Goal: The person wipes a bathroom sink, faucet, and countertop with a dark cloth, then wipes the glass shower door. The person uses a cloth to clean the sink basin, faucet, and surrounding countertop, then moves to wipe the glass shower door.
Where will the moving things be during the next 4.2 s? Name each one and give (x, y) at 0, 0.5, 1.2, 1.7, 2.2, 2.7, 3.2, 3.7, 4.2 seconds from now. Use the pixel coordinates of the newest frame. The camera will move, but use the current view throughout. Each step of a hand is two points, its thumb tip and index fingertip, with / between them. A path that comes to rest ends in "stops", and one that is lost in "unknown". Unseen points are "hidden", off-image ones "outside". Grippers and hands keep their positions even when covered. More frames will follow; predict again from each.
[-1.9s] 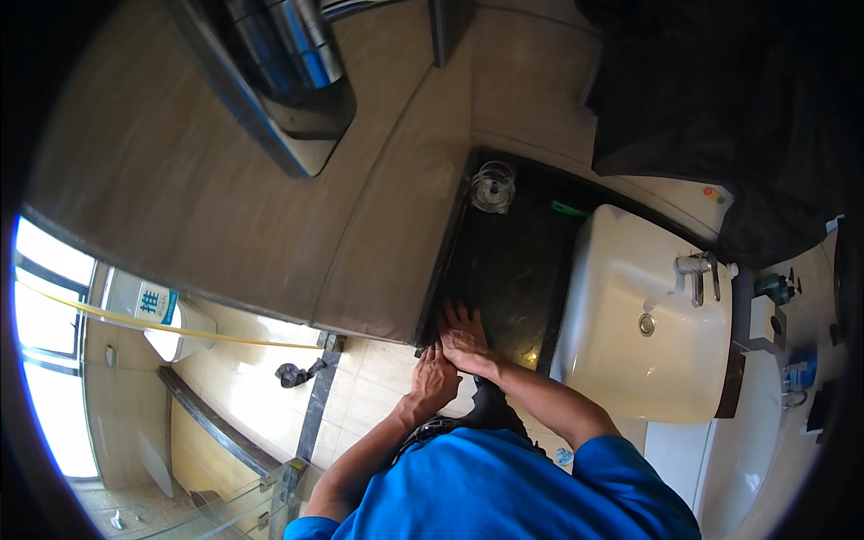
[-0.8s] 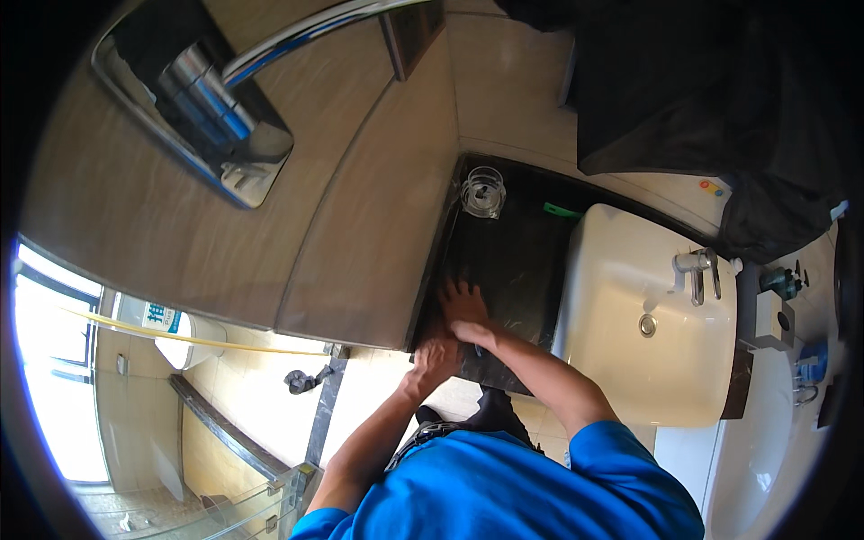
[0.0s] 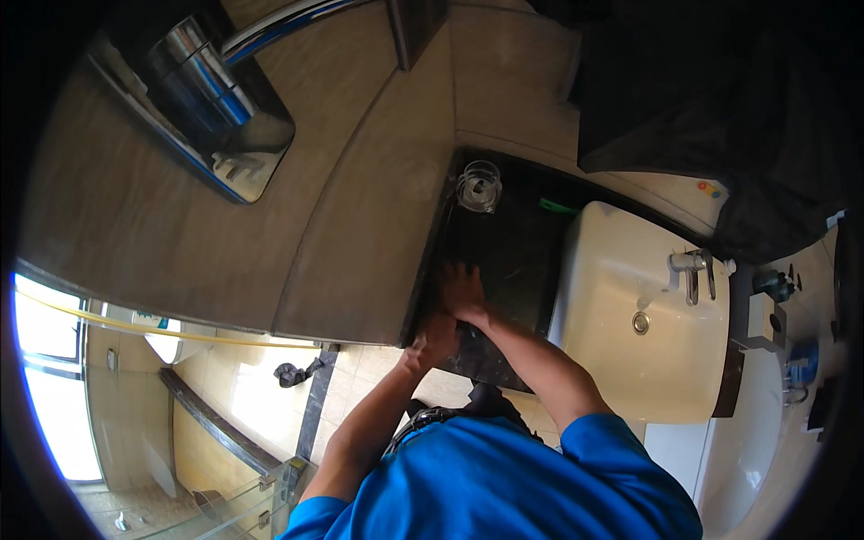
dark blue-gray cloth: (417, 347) (418, 344) (423, 334) (422, 342) (427, 342) (441, 354) (421, 333) (416, 335) (412, 338)
left hand: (459, 335)/(449, 326) (447, 371)/(436, 349) (450, 344)/(449, 339) (438, 365)/(438, 357) (429, 351)/(418, 344) (424, 343)/(422, 343) (422, 344)/(409, 338) (456, 323)/(434, 288) (438, 370)/(422, 342)
right hand: (443, 296)/(440, 280) (435, 333)/(431, 311) (444, 307)/(441, 293) (435, 336)/(435, 325) (434, 340)/(433, 331) (440, 336)/(442, 327) (427, 322)/(422, 313) (436, 277)/(432, 269) (426, 330)/(421, 324)

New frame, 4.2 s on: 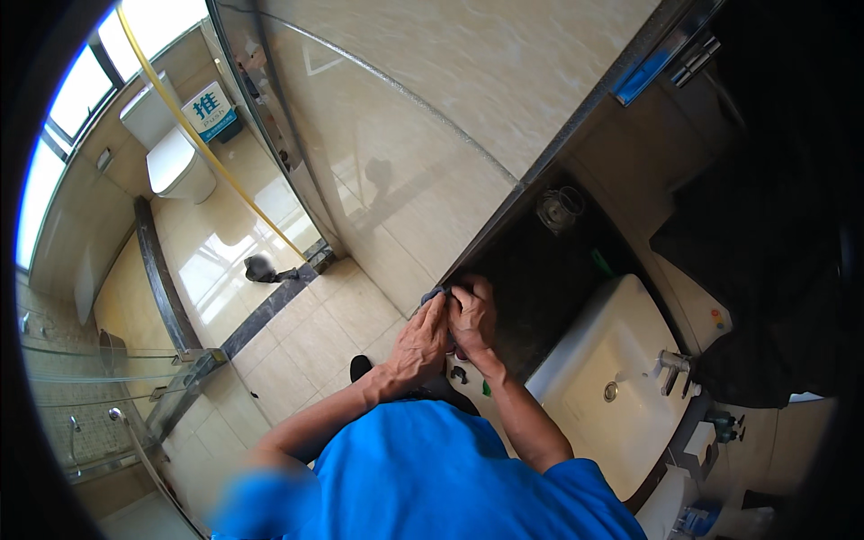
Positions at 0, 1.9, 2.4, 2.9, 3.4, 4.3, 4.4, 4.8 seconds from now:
dark blue-gray cloth: (436, 294) hidden (474, 261) (478, 249) (481, 238) (490, 229) (487, 232) (454, 277)
left hand: (442, 335)/(445, 302) (512, 257)/(516, 218) (476, 301)/(481, 258) (495, 265)/(501, 228) (489, 282)/(490, 247) (494, 272)/(497, 235) (491, 272)/(494, 236) (459, 314)/(464, 274)
right hand: (452, 294)/(450, 287) (510, 221)/(510, 219) (480, 259)/(483, 248) (497, 223)/(496, 218) (491, 238)/(490, 227) (496, 233)/(496, 217) (493, 235)/(493, 220) (463, 271)/(464, 256)

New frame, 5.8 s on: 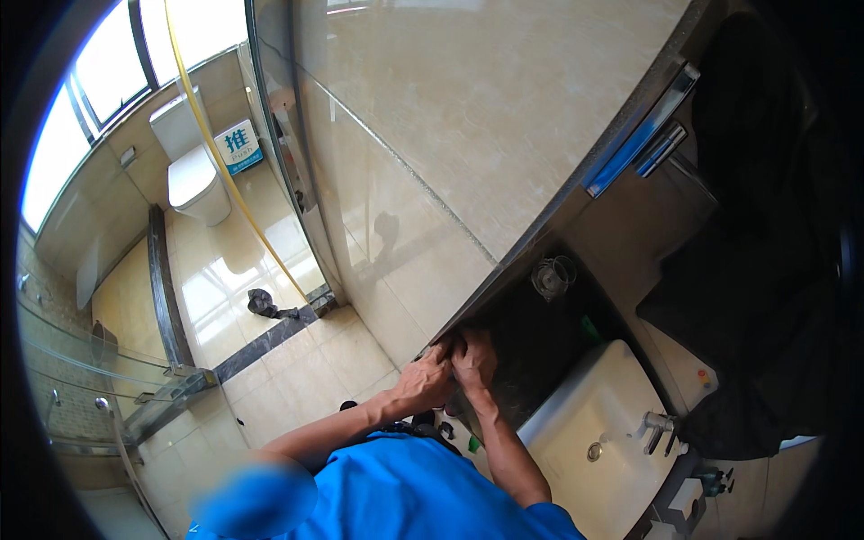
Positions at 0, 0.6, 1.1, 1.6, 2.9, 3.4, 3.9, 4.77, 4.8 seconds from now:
dark blue-gray cloth: (452, 344) (469, 332) (448, 349) (460, 340) (438, 360) (439, 348) (459, 319) (473, 300) (471, 301)
left hand: (454, 382)/(452, 358) (464, 367)/(468, 336) (443, 387)/(447, 356) (451, 381)/(455, 352) (433, 360)/(431, 343) (430, 344)/(428, 331) (453, 322)/(446, 306) (472, 298)/(461, 283) (468, 300)/(458, 285)
right hand: (460, 336)/(462, 327) (473, 325)/(472, 316) (452, 343)/(452, 335) (463, 334)/(463, 323) (450, 356)/(455, 355) (450, 343)/(457, 341) (476, 320)/(485, 318) (494, 295)/(509, 290) (490, 299)/(505, 293)

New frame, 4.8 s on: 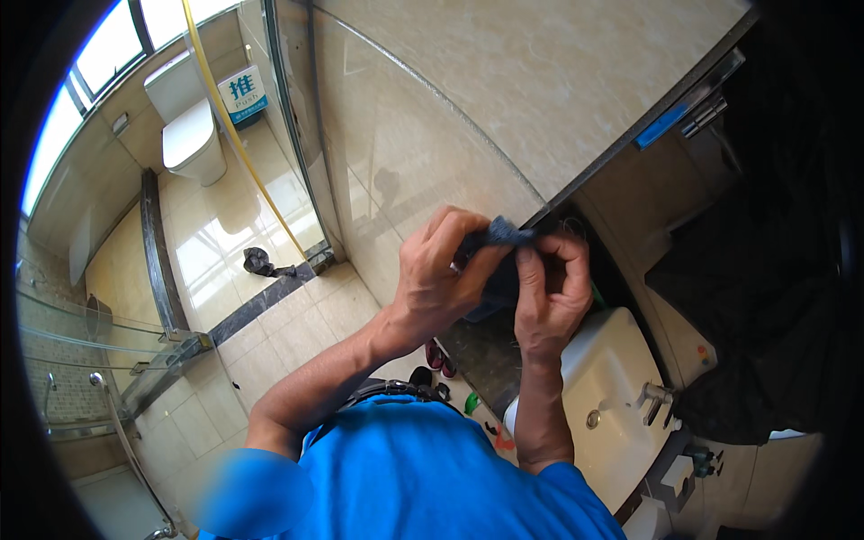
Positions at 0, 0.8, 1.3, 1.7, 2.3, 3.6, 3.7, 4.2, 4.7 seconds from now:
dark blue-gray cloth: (497, 251) (501, 247) (482, 266) (483, 262) (509, 230) (460, 274) (466, 269) (479, 259) (492, 246)
left hand: (494, 249)/(486, 233) (500, 240)/(490, 225) (481, 261)/(472, 249) (485, 260)/(471, 248) (509, 230)/(498, 217) (462, 272)/(453, 262) (468, 266)/(460, 256) (483, 254)/(469, 243) (495, 242)/(481, 230)
right hand: (516, 250)/(532, 245) (522, 246)/(537, 242) (503, 262)/(512, 261) (506, 259)/(517, 256) (533, 232)/(547, 233) (481, 274)/(492, 271) (488, 269)/(499, 268) (501, 257)/(516, 254) (515, 242)/(529, 243)

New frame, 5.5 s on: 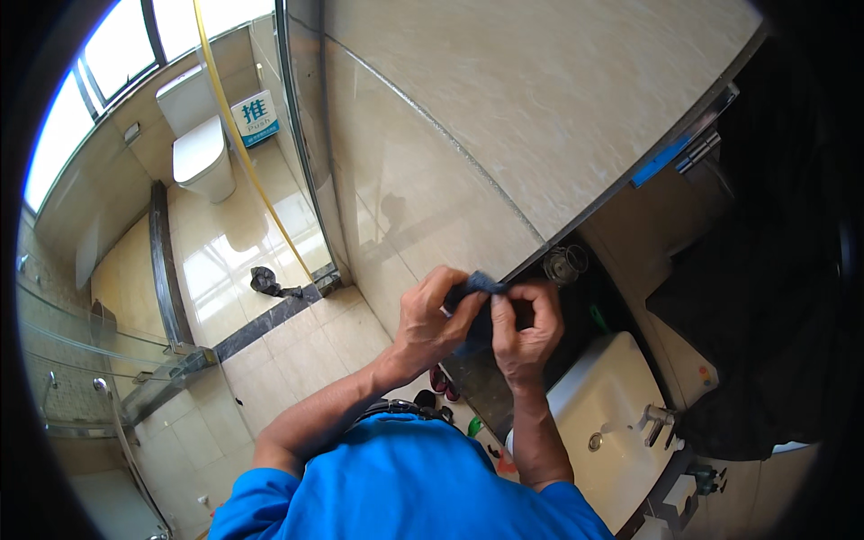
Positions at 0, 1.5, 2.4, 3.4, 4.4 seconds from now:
dark blue-gray cloth: (477, 296) (452, 315) (443, 326) (445, 323) (438, 334)
left hand: (479, 294)/(470, 283) (453, 311)/(448, 304) (442, 319)/(436, 315) (443, 320)/(438, 313) (436, 332)/(431, 328)
right hand: (497, 293)/(508, 293) (469, 315)/(478, 312) (456, 320)/(465, 319) (458, 322)/(466, 320) (450, 331)/(458, 330)

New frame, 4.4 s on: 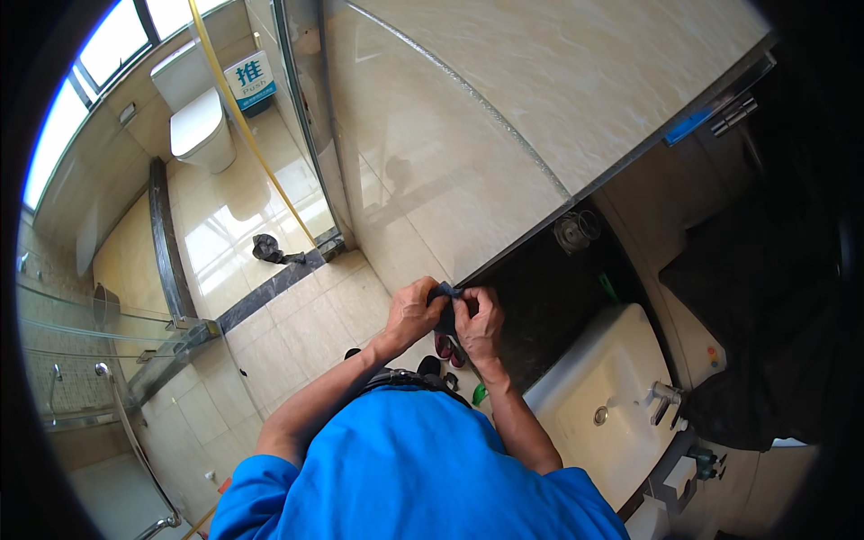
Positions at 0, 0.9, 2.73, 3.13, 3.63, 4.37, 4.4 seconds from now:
dark blue-gray cloth: (444, 300) (442, 309) (419, 250) (402, 214) (341, 154) (290, 80) (288, 77)
left hand: (443, 298)/(437, 293) (438, 307)/(433, 302) (414, 244)/(410, 245) (393, 215)/(390, 212) (338, 157)/(335, 153) (280, 99)/(276, 83) (276, 98)/(273, 82)
right hand: (457, 296)/(465, 295) (454, 305)/(460, 303) (410, 281)/(433, 257) (389, 228)/(409, 215) (342, 167)/(359, 151) (294, 104)/(306, 75) (290, 101)/(302, 72)

